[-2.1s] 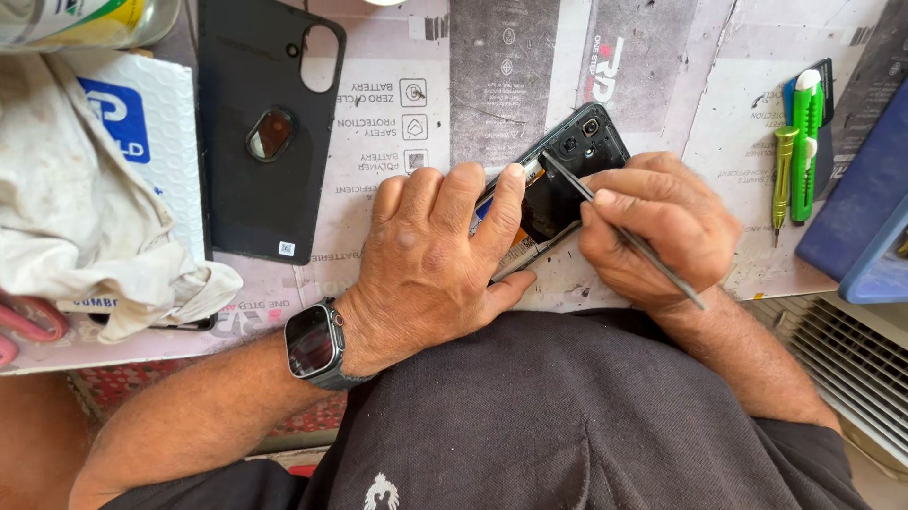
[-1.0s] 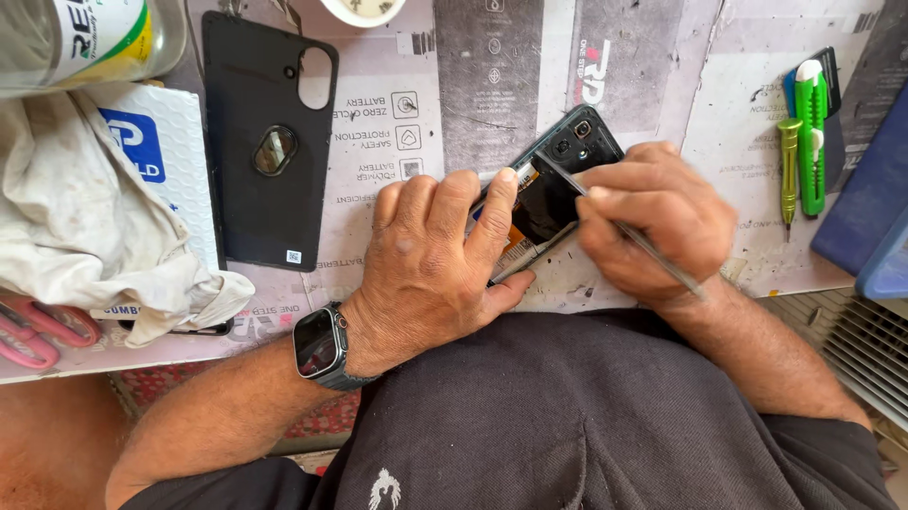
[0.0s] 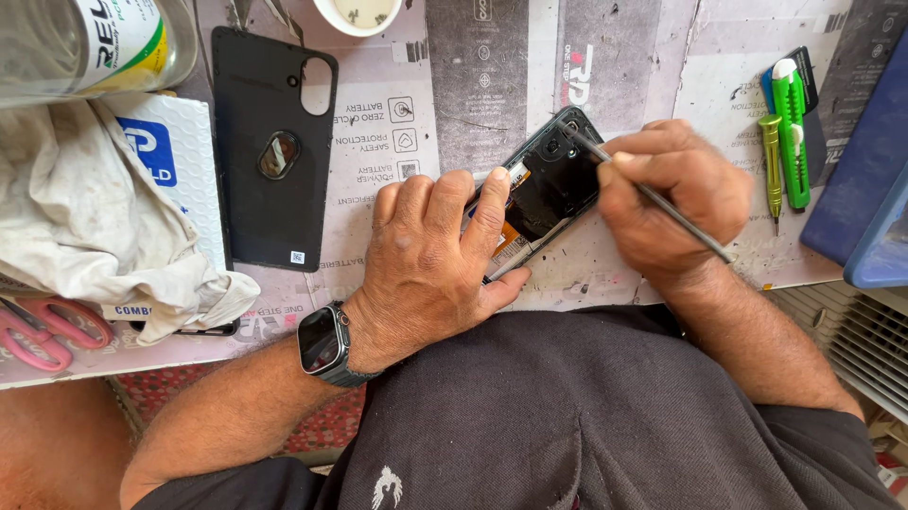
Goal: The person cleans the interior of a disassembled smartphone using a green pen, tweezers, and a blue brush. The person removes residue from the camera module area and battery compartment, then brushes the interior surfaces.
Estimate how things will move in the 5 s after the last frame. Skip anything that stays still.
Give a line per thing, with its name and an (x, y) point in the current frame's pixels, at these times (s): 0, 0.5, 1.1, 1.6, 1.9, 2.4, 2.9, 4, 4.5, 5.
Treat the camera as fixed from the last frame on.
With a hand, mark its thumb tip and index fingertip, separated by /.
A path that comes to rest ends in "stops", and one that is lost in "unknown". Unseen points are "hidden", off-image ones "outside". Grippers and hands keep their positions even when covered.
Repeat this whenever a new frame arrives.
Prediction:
opened smartphone: (528, 198) (528, 199) (532, 195) (537, 205) (518, 211) (504, 230) stops
metal tweezers: (643, 190) (657, 206) (659, 194) (713, 197) (718, 284) (678, 295) (681, 290) (686, 301) (678, 312) (668, 298)
left hand: (520, 279)/(501, 176) (521, 279)/(503, 176) (521, 274)/(502, 170) (513, 270)/(514, 177) (467, 254)/(534, 187) (487, 270)/(555, 202) (483, 270)/(550, 211) (484, 277)/(544, 219) (483, 274)/(546, 216) (480, 273)/(541, 212)
right hand: (606, 155)/(627, 163) (612, 150)/(624, 170) (620, 155)/(642, 159) (672, 174)/(690, 168) (653, 253)/(671, 250) (615, 260)/(639, 271) (619, 247)/(639, 259) (613, 252)/(623, 267) (599, 281)/(614, 286) (600, 263)/(623, 277)

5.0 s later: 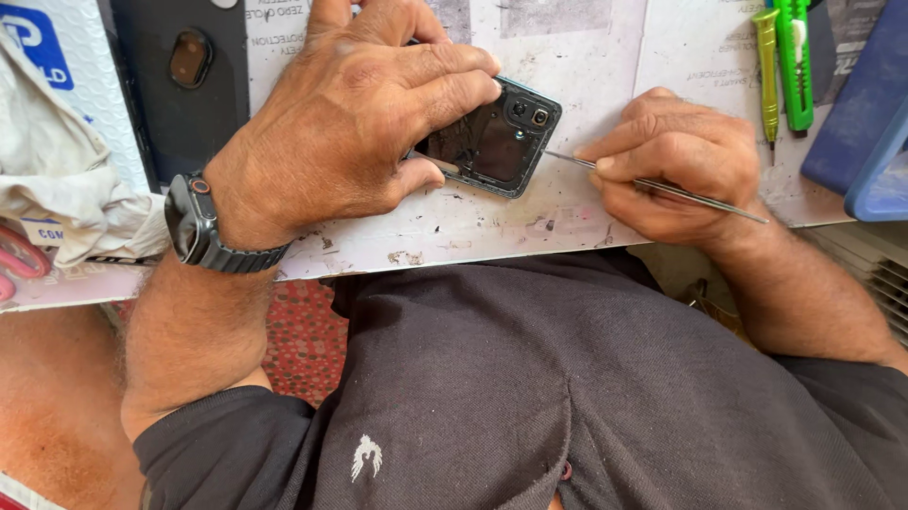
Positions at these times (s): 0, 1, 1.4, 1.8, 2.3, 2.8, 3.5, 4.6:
metal tweezers: (655, 186) (654, 203) (670, 156) (669, 161) (649, 211) (633, 205) (652, 192) (660, 158)
right hand: (574, 156)/(598, 165) (577, 168)/(591, 182) (596, 112)/(614, 123) (604, 130)/(621, 142) (575, 184)/(592, 196) (560, 189)/(580, 195) (589, 157)/(603, 180) (613, 126)/(626, 140)

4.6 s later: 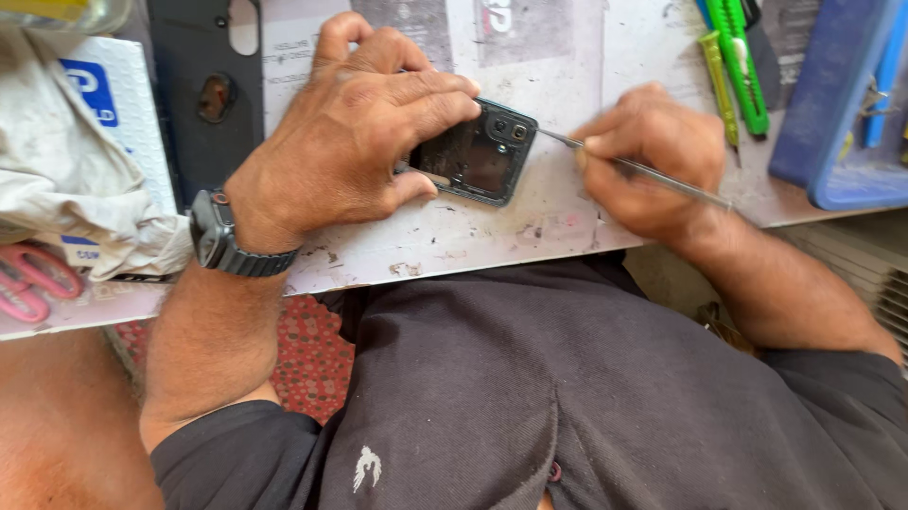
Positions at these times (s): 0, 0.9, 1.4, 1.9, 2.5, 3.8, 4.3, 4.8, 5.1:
opened smartphone: (447, 142) (475, 118) (479, 120) (438, 134) (432, 126) (427, 138) (435, 132) (449, 104) (451, 107)
metal tweezers: (636, 167) (653, 74) stops
blue toothbrush: (884, 78) (884, 78) (714, 125) (599, 157) (534, 186) (591, 88) (590, 123) (635, 132) (579, 109)
left hand: (433, 195)/(477, 109) (449, 178)/(499, 80) (449, 176)/(494, 82) (418, 163)/(452, 91) (410, 163)/(455, 91) (415, 180)/(462, 111) (412, 173)/(461, 70) (465, 165)/(427, 35) (432, 176)/(395, 62)
right hand: (585, 137)/(597, 148) outside outside (651, 161)/(615, 132) (587, 188)/(537, 163) (615, 122)/(581, 87) (608, 148)/(603, 91) (628, 151)/(640, 81) (604, 157)/(584, 110)

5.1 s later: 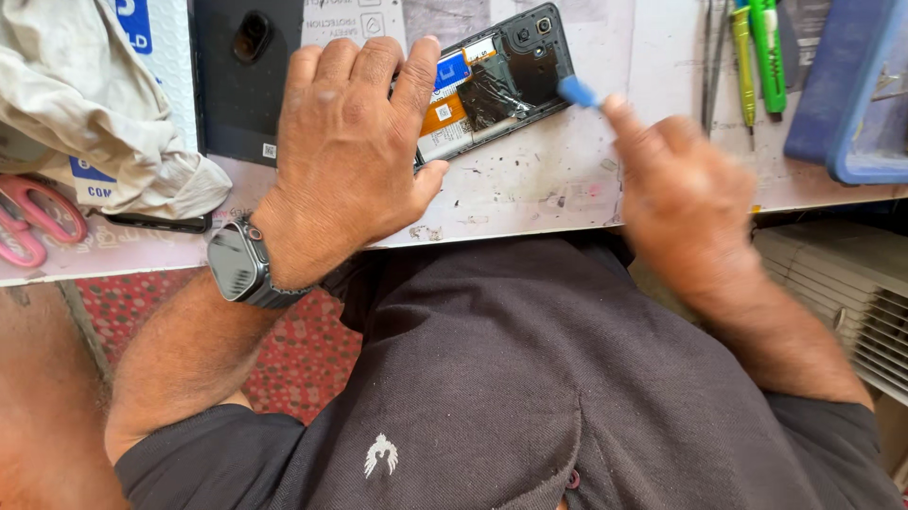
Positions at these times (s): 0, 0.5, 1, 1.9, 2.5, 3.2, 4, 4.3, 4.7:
opened smartphone: (475, 92) (483, 80) (485, 78) (493, 67) (496, 81) stops
metal tweezers: (712, 64) (712, 64) (712, 64) (712, 64) (721, 19) (663, 81) (651, 125) (646, 142) (636, 145)
blue toothbrush: (602, 105) (576, 104) (549, 123) (541, 138) (635, 145) (635, 145) (710, 50) (728, 52) (728, 52)
left hand: (447, 163)/(425, 40) (469, 162)/(428, 42) (475, 186)/(430, 67) (480, 176)/(414, 75) (467, 181)/(427, 81) (451, 173)/(415, 79) (474, 177)/(419, 83) (483, 172)/(415, 78) (479, 162)/(414, 75)
right hand: (618, 156)/(604, 107) (592, 155)/(576, 113) (590, 147)/(560, 106) (583, 148)/(546, 115) (715, 80)/(744, 57) (644, 96)/(659, 93) (717, 130)/(713, 106) (595, 158)/(608, 138) (614, 127)/(638, 125)

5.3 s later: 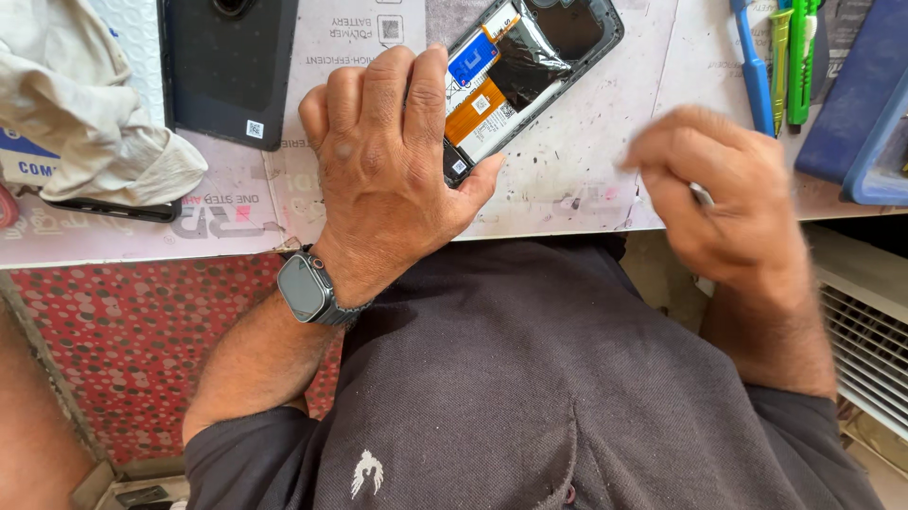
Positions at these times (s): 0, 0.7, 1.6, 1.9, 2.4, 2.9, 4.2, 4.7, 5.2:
opened smartphone: (514, 74) (516, 73) (527, 70) (529, 70) (530, 67) (530, 65) (535, 60) (538, 62) (521, 39)
metal tweezers: (701, 195) (620, 183) (619, 185) (633, 183) (620, 187) (660, 168) (668, 148) (659, 146) (708, 203)
left hand: (490, 165)/(430, 59) (493, 162)/(431, 60) (500, 167)/(440, 61) (503, 165)/(449, 52) (507, 162)/(448, 52) (507, 162)/(448, 52) (506, 166)/(451, 50) (508, 164)/(455, 50) (568, 201)/(574, 168)
right hand: (641, 159)/(618, 158) (574, 171)/(582, 156) (583, 150)/(603, 155) (584, 153)/(603, 153) (585, 149)/(602, 156) (598, 142)/(624, 142) (610, 123)/(642, 124) (608, 128)/(634, 128) (626, 199)/(653, 192)

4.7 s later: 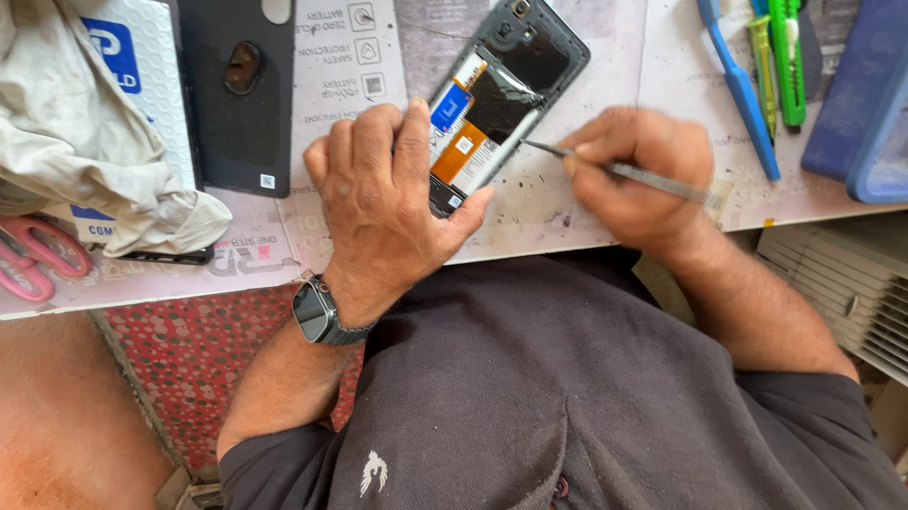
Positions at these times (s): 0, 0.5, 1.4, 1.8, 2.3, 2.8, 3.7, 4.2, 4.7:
opened smartphone: (494, 108) (470, 94) (482, 110) stops
metal tweezers: (621, 170) (659, 221) (620, 173) (625, 173) (612, 199) (612, 193) (624, 161) (600, 193) (599, 200)
left hand: (487, 194)/(419, 104) (535, 230)/(534, 202) (473, 203)/(412, 118) (477, 209)/(415, 131) (476, 210)/(415, 132) (477, 207)/(414, 132) stops
right hand: (579, 152)/(602, 152) (599, 220)/(623, 212) (586, 150)/(615, 157) (594, 153)/(611, 164) (586, 166)/(610, 171) (583, 164)/(604, 168) (594, 153)/(610, 166) (584, 157)/(605, 163) (563, 177)/(591, 182)

